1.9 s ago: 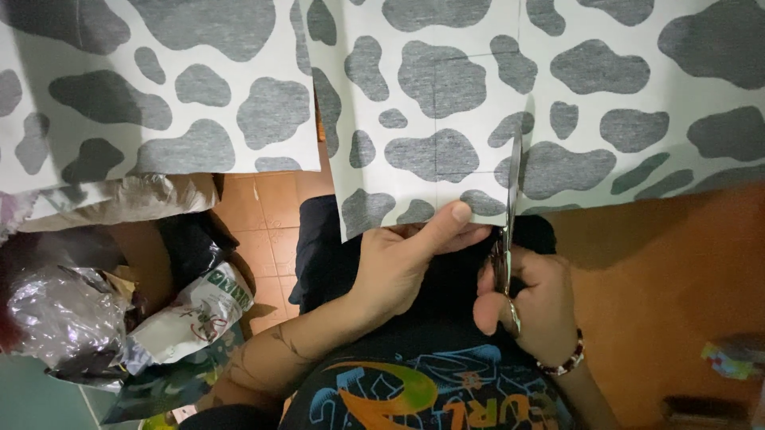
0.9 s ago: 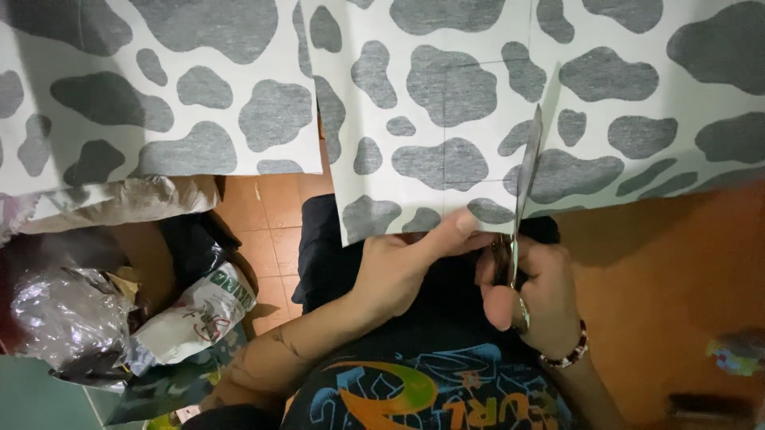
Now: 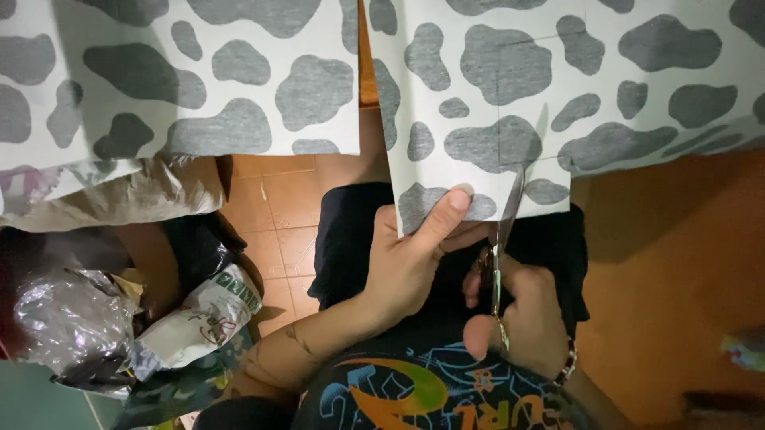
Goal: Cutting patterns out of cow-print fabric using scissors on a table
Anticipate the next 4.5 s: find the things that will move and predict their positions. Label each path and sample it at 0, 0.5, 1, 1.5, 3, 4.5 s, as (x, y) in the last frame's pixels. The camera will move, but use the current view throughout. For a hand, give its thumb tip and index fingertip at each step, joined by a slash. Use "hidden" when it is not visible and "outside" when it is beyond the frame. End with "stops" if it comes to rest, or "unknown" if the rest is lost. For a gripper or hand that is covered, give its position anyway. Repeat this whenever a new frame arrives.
metal scissors: (500, 251) (499, 253) (498, 251) (493, 246) (496, 219) (496, 188)
cow-print fabric sheet: (454, 90) (457, 98) (457, 97) (446, 86) (422, 56) (401, 12)
left hand: (461, 196)/(475, 181) (464, 204)/(478, 193) (467, 206)/(476, 188) (425, 195)/(437, 174) (450, 159)/(461, 140) (449, 109)/(429, 138)
right hand: (480, 342)/(474, 295) (468, 334)/(480, 306) (457, 325)/(487, 310) (456, 326)/(491, 312) (455, 291)/(486, 285) (453, 261)/(469, 230)

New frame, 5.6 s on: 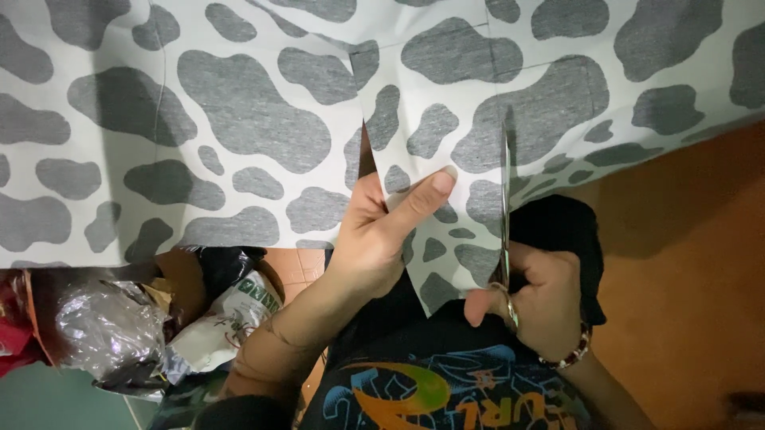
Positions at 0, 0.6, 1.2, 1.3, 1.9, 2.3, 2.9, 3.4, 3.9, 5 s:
metal scissors: (506, 233) (506, 220) (507, 186) (508, 184) (508, 175) (530, 188) (545, 152) (543, 149) (599, 120) (605, 102)
cow-print fabric sheet: (388, 113) (346, 83) (353, 57) (355, 57) (359, 38) (347, 8) outside outside outside outside
left hand: (444, 182)/(435, 212) (432, 93)/(440, 85) (433, 84)/(446, 75) (436, 86)/(447, 81) (453, 84)/(454, 85) outside/(469, 15) (455, 26)/(454, 15) outside outside outside
right hand: (464, 309)/(476, 267) (458, 305)/(499, 288) (472, 262)/(474, 235) (464, 259)/(478, 238) (453, 258)/(494, 253) (478, 287)/(502, 250) (484, 258)/(495, 229) (473, 245)/(503, 231) (513, 254)/(503, 166) (541, 256)/(570, 213)

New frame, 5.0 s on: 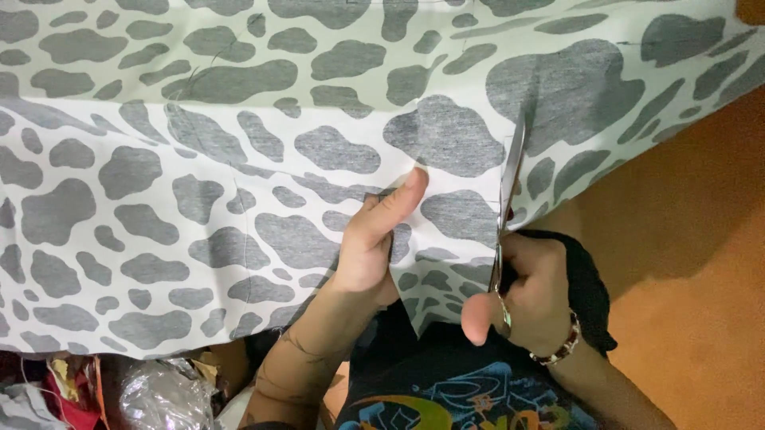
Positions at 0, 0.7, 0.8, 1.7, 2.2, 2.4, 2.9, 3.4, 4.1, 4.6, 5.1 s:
metal scissors: (502, 225) (500, 217) (500, 218) (495, 213) (494, 211) (492, 214) (494, 242) (599, 357) outside outside outside
cow-print fabric sheet: (347, 165) (344, 162) (344, 163) (344, 165) (343, 168) (342, 168) (337, 168) (320, 172) (405, 305) (272, 230) (269, 172)
left hand: (415, 174)/(448, 168) (410, 174)/(432, 160) (410, 173)/(429, 157) (424, 177)/(427, 178) (409, 178)/(413, 186) (409, 176)/(413, 184) (418, 172)/(423, 180) (383, 199)/(415, 178) outside outside/(272, 421) outside
right hand: (471, 324)/(505, 283) (470, 315)/(503, 290) (471, 316)/(502, 289) (475, 307)/(510, 285) (465, 302)/(500, 282) (462, 302)/(497, 281) (462, 313)/(490, 284) outside/(565, 357) outside (480, 20)/outside outside

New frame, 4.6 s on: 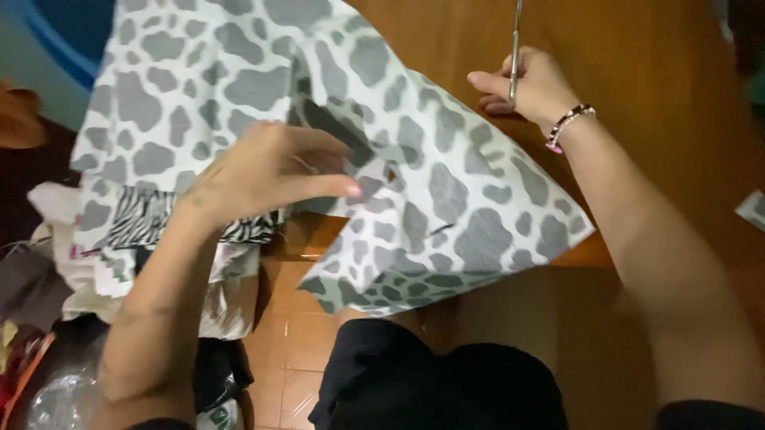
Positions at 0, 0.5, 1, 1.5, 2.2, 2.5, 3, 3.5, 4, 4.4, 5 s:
metal scissors: (516, 36) (479, 33) (533, 78) (592, 128) (432, 162) (446, 175) (453, 375) (418, 373) (423, 355) (426, 355) (427, 347)
cow-print fabric sheet: (347, 125) (344, 131) (393, 147) (445, 164) (413, 204) (416, 218) (435, 241) (435, 258) stops
left hand: (357, 200)/(317, 179) (164, 123)/(178, 129) unknown
right hand: (472, 76)/(504, 74) (451, 59)/(476, 40) unknown

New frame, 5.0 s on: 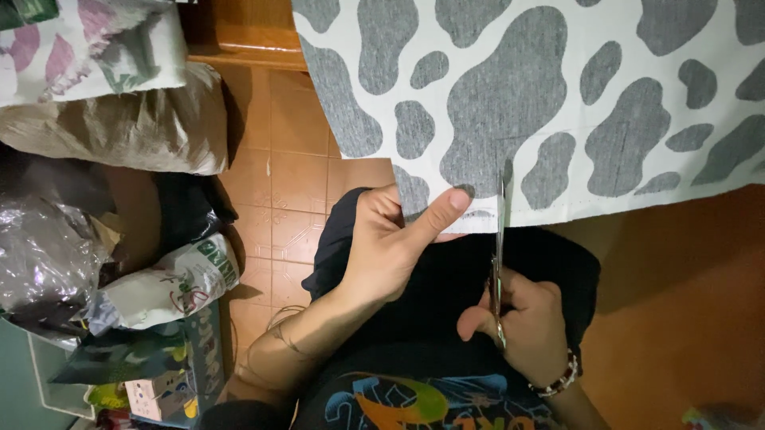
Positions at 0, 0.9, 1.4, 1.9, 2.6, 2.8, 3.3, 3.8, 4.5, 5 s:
metal scissors: (500, 248) (504, 228) (503, 222) (505, 206) (502, 198) (508, 228) (568, 277) (573, 267) (579, 249) (581, 248)
cow-print fabric sheet: (528, 105) (535, 104) (535, 105) (531, 104) (526, 105) (523, 105) (508, 84) (502, 76) (512, 101) (517, 106)
left hand: (460, 201)/(466, 199) (460, 210)/(460, 217) (458, 206)/(446, 228) (460, 208)/(450, 229) (457, 206)/(457, 216) (455, 204)/(456, 220) (513, 274)/(502, 210) (561, 168)/(525, 121) (561, 195)/(538, 159) (562, 195)/(537, 153)
right hand: (449, 321)/(485, 317) (471, 309)/(484, 287) (459, 296)/(488, 287) (484, 296)/(480, 250) (489, 287)/(479, 267) (519, 319)/(483, 283) (557, 357)/(539, 297) (545, 348)/(563, 302) (560, 339)/(551, 287) (568, 324)/(559, 310)

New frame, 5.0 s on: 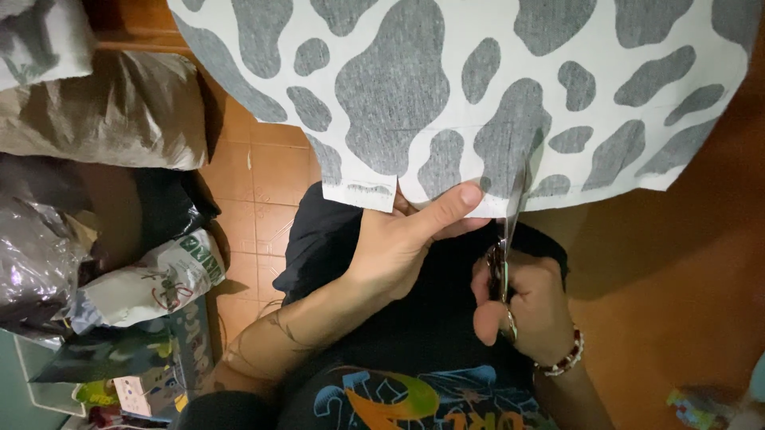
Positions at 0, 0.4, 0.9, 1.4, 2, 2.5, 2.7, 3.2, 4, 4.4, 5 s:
metal scissors: (506, 245) (505, 243) (504, 237) (503, 234) (510, 218) (509, 213) (509, 210) (510, 199) (509, 194) (510, 201) (541, 269)
cow-print fabric sheet: (460, 96) (459, 97) (460, 96) (460, 95) (460, 90) (461, 90) (458, 92) (458, 90) (459, 93) (456, 92) (447, 72)
left hand: (471, 193)/(454, 148) (470, 193)/(454, 151) (470, 193)/(451, 147) (471, 195)/(452, 150) (470, 198)/(455, 154) (469, 198)/(453, 149) (466, 196)/(449, 145) (467, 199)/(454, 170) (466, 199)/(451, 162) (466, 202)/(458, 160) (539, 198)/(512, 136)
right hand: (482, 326)/(489, 308) (473, 321)/(491, 311) (454, 310)/(479, 304) (450, 296)/(470, 311) (477, 309)/(484, 278) (470, 297)/(478, 280) (466, 291)/(477, 280) (495, 298)/(486, 276) (489, 290)/(491, 281) (505, 293)/(496, 291) (524, 347)/(513, 309)

